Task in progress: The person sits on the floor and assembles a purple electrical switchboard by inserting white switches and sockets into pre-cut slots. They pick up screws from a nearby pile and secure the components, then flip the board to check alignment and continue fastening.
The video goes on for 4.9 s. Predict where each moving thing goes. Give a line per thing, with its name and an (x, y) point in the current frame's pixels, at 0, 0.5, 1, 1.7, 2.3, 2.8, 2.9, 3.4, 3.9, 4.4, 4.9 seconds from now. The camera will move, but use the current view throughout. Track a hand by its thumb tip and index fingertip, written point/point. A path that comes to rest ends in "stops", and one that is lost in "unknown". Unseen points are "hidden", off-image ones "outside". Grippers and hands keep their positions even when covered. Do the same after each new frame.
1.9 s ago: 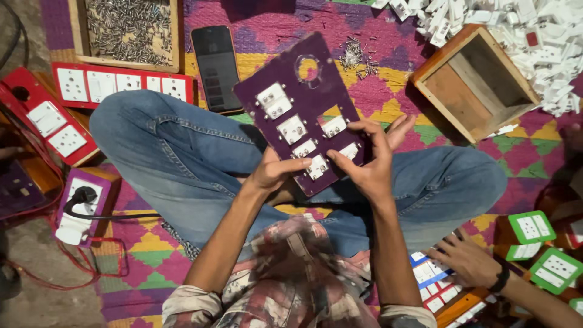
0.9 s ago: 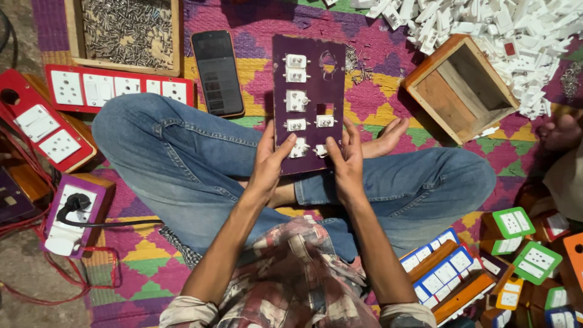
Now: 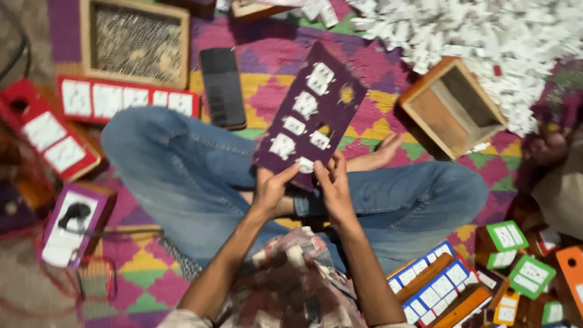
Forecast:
purple switchboard panel: (312, 117) (299, 170) (298, 145) (303, 141) (300, 138) (303, 140) (302, 138) (306, 137) (336, 156) (345, 184) (343, 176)
left hand: (298, 166)/(293, 144) (267, 182)/(260, 174) (279, 164)/(277, 152) (279, 149)/(281, 134) (284, 147)/(282, 132) (291, 150)/(288, 134) (290, 149)/(287, 134) (285, 146)/(285, 133) (289, 146)/(300, 135) (313, 164)/(323, 160) (317, 193)/(318, 167)
right hand: (322, 163)/(333, 145) (350, 163)/(376, 140) (348, 152)/(351, 149) (354, 101)/(358, 99) (353, 102)/(357, 97) (354, 101)/(360, 101) (353, 105)/(360, 106) (316, 143)/(316, 136) (339, 170)/(333, 159) (353, 191)/(351, 186) (346, 183)/(352, 174)

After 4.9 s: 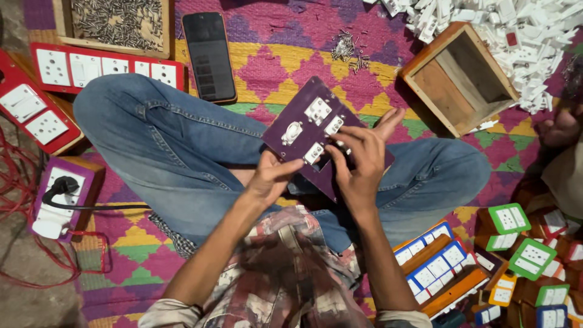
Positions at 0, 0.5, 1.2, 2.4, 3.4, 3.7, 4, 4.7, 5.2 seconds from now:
purple switchboard panel: (326, 141) (316, 139) (296, 151) (306, 150) (305, 151) (304, 150) stops
left hand: (298, 159)/(301, 133) (297, 154)/(303, 141) (274, 136)/(283, 138) (283, 138)/(286, 133) (281, 137)/(285, 134) (278, 134)/(282, 130) (277, 134)/(282, 128) (276, 132)/(283, 126) (275, 129)/(284, 124)
right hand: (329, 148)/(335, 139) (324, 145)/(326, 140) (306, 155)/(311, 150) (304, 154)/(308, 147) (299, 156)/(308, 151) (295, 166)/(307, 150) (296, 166)/(306, 156) (297, 164)/(307, 149) (297, 163)/(304, 151)

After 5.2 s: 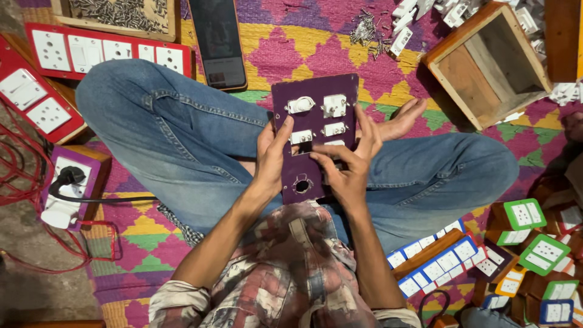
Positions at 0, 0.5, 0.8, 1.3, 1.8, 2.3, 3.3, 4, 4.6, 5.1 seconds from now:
purple switchboard panel: (318, 138) (317, 139) (319, 141) (373, 141) (345, 126) (271, 64) (332, 150) (334, 140) stops
white rocker switch: (401, 41) (401, 41) (401, 41) (401, 41) (401, 41) (401, 41) (401, 41) (412, 30) (421, 76) (378, 124)
left hand: (289, 119)/(299, 112) (290, 119)/(299, 112) (290, 120)/(300, 114) (373, 188)/(360, 177) (299, 125)/(284, 85) (258, 111)/(245, 92) (292, 132)/(315, 105) (302, 118)/(308, 109) (299, 115)/(306, 105) (298, 117)/(304, 106)
right hand: (312, 155)/(319, 143) (312, 153)/(323, 139) (311, 154)/(324, 139) (390, 182)/(383, 149) (406, 137)/(378, 114) (360, 117)/(357, 109) (343, 113)/(341, 100) (397, 33)/(434, 15) (423, 83)/(439, 51) (372, 133)/(394, 114)

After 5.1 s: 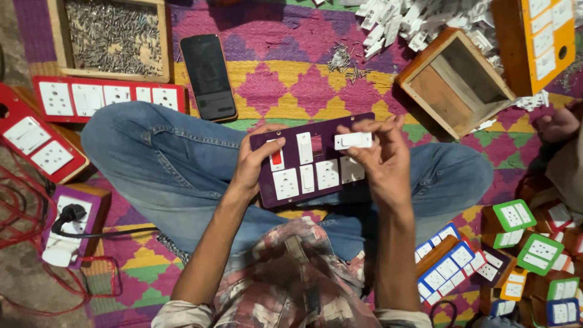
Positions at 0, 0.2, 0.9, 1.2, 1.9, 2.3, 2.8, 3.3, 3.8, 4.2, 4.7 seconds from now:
purple switchboard panel: (315, 161) (316, 160) (315, 160) (315, 160) (315, 160) (317, 160) (316, 159) (307, 163) (301, 160) (296, 157) (286, 155)
white rocker switch: (353, 140) (333, 148) (320, 146) (324, 145) (320, 144) (321, 147) (319, 142) (316, 148) (311, 147) (304, 144) (298, 141)
left hand: (282, 141)/(287, 131) (283, 142)/(289, 133) (289, 147)/(288, 137) (289, 147)/(287, 138) (293, 149)/(286, 142) (293, 150)/(287, 141) (292, 150)/(285, 142) (291, 152)/(284, 145) (285, 147)/(281, 142) (280, 145)/(279, 142) (275, 143)/(275, 141)
right hand: (349, 148)/(365, 130) (329, 154)/(346, 149) (312, 154)/(321, 161) (314, 152)/(322, 161) (320, 155)/(329, 144) (323, 155)/(327, 125) (316, 158)/(313, 129) (314, 165)/(313, 134) (285, 121)/(275, 94) (238, 106)/(213, 85) (242, 101)/(216, 80)

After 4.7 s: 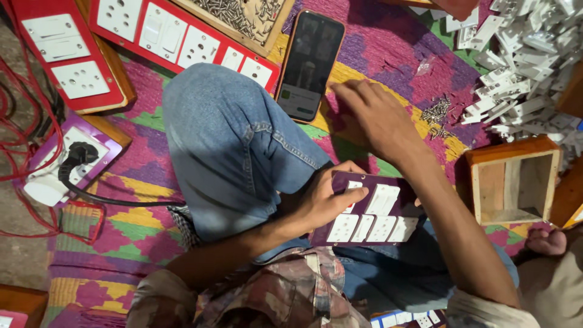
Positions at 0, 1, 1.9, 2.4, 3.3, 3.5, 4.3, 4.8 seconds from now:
purple switchboard panel: (372, 210) (391, 221) (388, 222) (382, 223) (385, 232) (388, 232) (388, 214) (426, 187)
white rocker switch: (389, 200) (404, 210) (401, 209) (397, 211) (399, 222) (402, 220) (394, 201) (398, 185)
left hand: (366, 191)/(364, 185) (374, 199)/(371, 192) (372, 198)/(370, 191) (370, 198)/(366, 191) (376, 219)/(375, 204) (378, 210)/(371, 193) (362, 245)/(415, 206) (387, 261)/(415, 166)
right hand: (346, 119)/(336, 85) (441, 128)/(449, 121) (468, 124)/(468, 125) (444, 209)/(448, 207) (406, 210)/(427, 202) (424, 207)/(458, 192) (452, 191)/(435, 187) (473, 152)/(478, 146)

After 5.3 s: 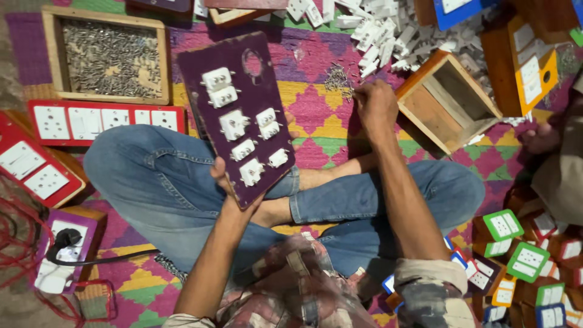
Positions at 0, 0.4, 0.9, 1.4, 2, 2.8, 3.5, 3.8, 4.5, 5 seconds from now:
purple switchboard panel: (239, 118) (241, 121) (259, 124) (276, 119) (272, 117) (283, 116) (262, 117) (263, 118) (269, 114) (326, 116)
white rocker switch: (266, 118) (267, 116) (283, 120) (294, 120) (291, 120) (300, 123) (281, 122) (283, 124) (288, 119) (305, 119)
left hand: (219, 160)/(263, 108) (219, 154)/(269, 109) (227, 150)/(281, 109) (242, 143)/(294, 124) (231, 140)/(289, 120) (250, 141)/(288, 122) (225, 139)/(273, 122) (229, 138)/(274, 121) (233, 138)/(274, 119) (308, 155)/(273, 116)
right hand: (357, 94)/(359, 90) (357, 88)/(363, 86) (360, 95)/(365, 95) (311, 120)/(312, 111) (306, 120)/(307, 112) (310, 116)/(314, 112) (295, 132)/(303, 115) (298, 130)/(304, 118) (301, 128)/(306, 119) (348, 140)/(354, 108)

